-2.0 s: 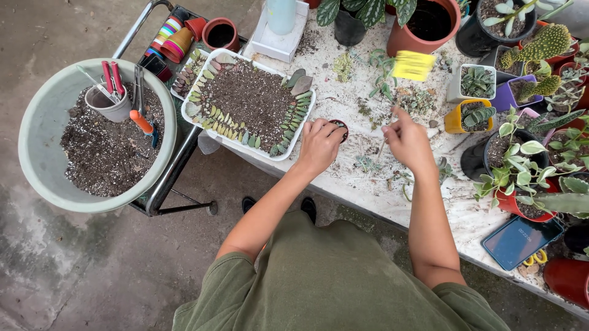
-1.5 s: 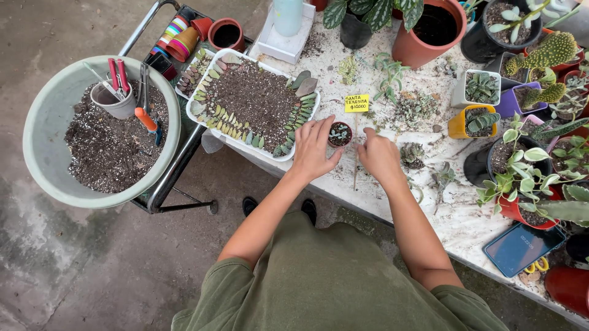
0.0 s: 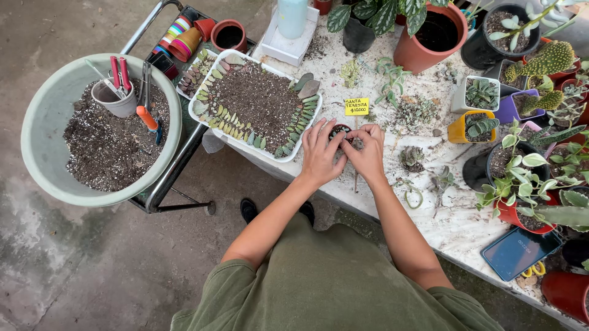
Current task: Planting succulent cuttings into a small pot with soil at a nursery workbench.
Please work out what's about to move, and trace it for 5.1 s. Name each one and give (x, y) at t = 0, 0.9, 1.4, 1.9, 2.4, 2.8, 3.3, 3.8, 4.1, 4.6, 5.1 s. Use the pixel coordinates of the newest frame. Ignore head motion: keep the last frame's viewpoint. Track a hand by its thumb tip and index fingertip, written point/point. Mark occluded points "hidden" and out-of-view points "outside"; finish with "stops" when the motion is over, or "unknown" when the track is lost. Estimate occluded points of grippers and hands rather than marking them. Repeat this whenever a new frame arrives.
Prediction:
left hand: (345, 151)/(344, 134) (341, 151)/(347, 135) (341, 149)/(345, 136) (347, 152)/(344, 135) (343, 155)/(338, 143) (347, 154)/(343, 140) (350, 150)/(342, 142) stops
right hand: (344, 142)/(349, 140) (345, 141)/(350, 143) (344, 142)/(349, 143) (360, 143)/(363, 139) (344, 141)/(345, 137) (349, 145)/(348, 139) (354, 143)/(349, 136) (347, 142)/(347, 137) (347, 141)/(348, 139) stops

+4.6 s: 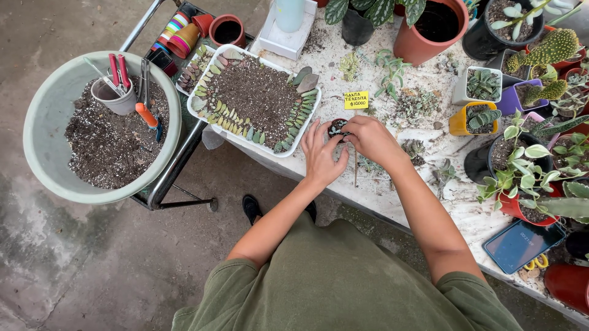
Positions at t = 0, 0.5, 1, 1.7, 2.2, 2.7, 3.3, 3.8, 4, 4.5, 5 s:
left hand: (346, 149)/(342, 139) (343, 150)/(340, 139) (344, 152)/(342, 139) (342, 155)/(340, 143) (339, 154)/(339, 140) (329, 153)/(329, 140) (326, 144)/(326, 131) (328, 138)/(334, 131) (327, 139)/(333, 131) (332, 141)/(330, 131) (334, 143)/(331, 134)
right hand: (345, 137)/(345, 135) (345, 134)/(345, 136) (347, 138)/(346, 135) (347, 137)/(345, 136) (347, 135)/(345, 135) (347, 134)/(348, 139) (350, 133)/(345, 132) (348, 131)/(346, 129) (338, 134)/(336, 127) (340, 133)/(339, 128) (342, 132)/(340, 123)

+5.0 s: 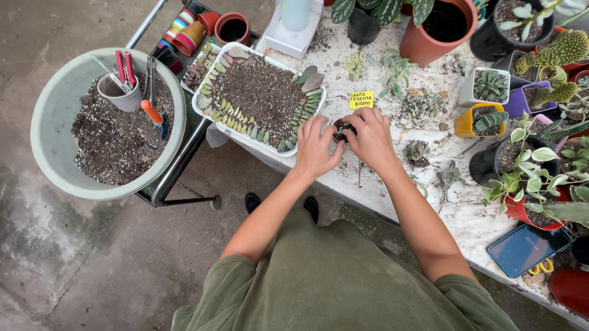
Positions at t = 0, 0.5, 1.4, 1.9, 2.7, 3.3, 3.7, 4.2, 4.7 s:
left hand: (339, 142)/(336, 134) (331, 142)/(339, 133) (338, 136)/(340, 124) (339, 133)/(340, 125) (339, 132)/(337, 126) (342, 139)/(341, 138) (346, 144)/(342, 136) (348, 144)/(342, 136) (349, 142)/(349, 129)
right hand: (347, 131)/(346, 122) (347, 154)/(341, 140) (357, 126)/(348, 116) (356, 144)/(348, 143) (352, 137)/(349, 127) (358, 137)/(351, 129) (365, 136)/(355, 134) stops

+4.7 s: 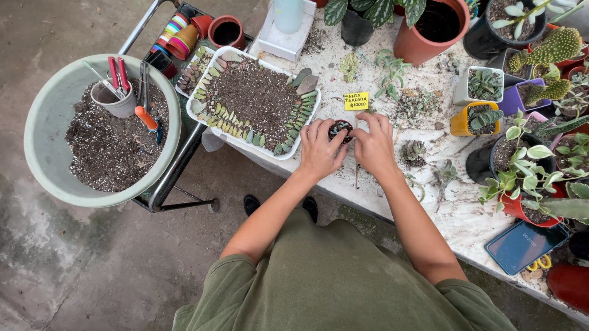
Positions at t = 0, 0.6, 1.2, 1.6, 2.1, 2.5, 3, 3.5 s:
left hand: (345, 144)/(345, 131) (342, 148)/(337, 142) (347, 145)/(335, 125) (352, 149)/(338, 125) (350, 147)/(332, 128) (349, 149)/(337, 129) (344, 144)/(335, 126) (333, 138)/(331, 132)
right hand: (360, 138)/(353, 138) (362, 135)/(350, 136) (352, 137)/(344, 132) (361, 134)/(354, 131) (355, 137)/(350, 134) (352, 137)/(345, 133) stops

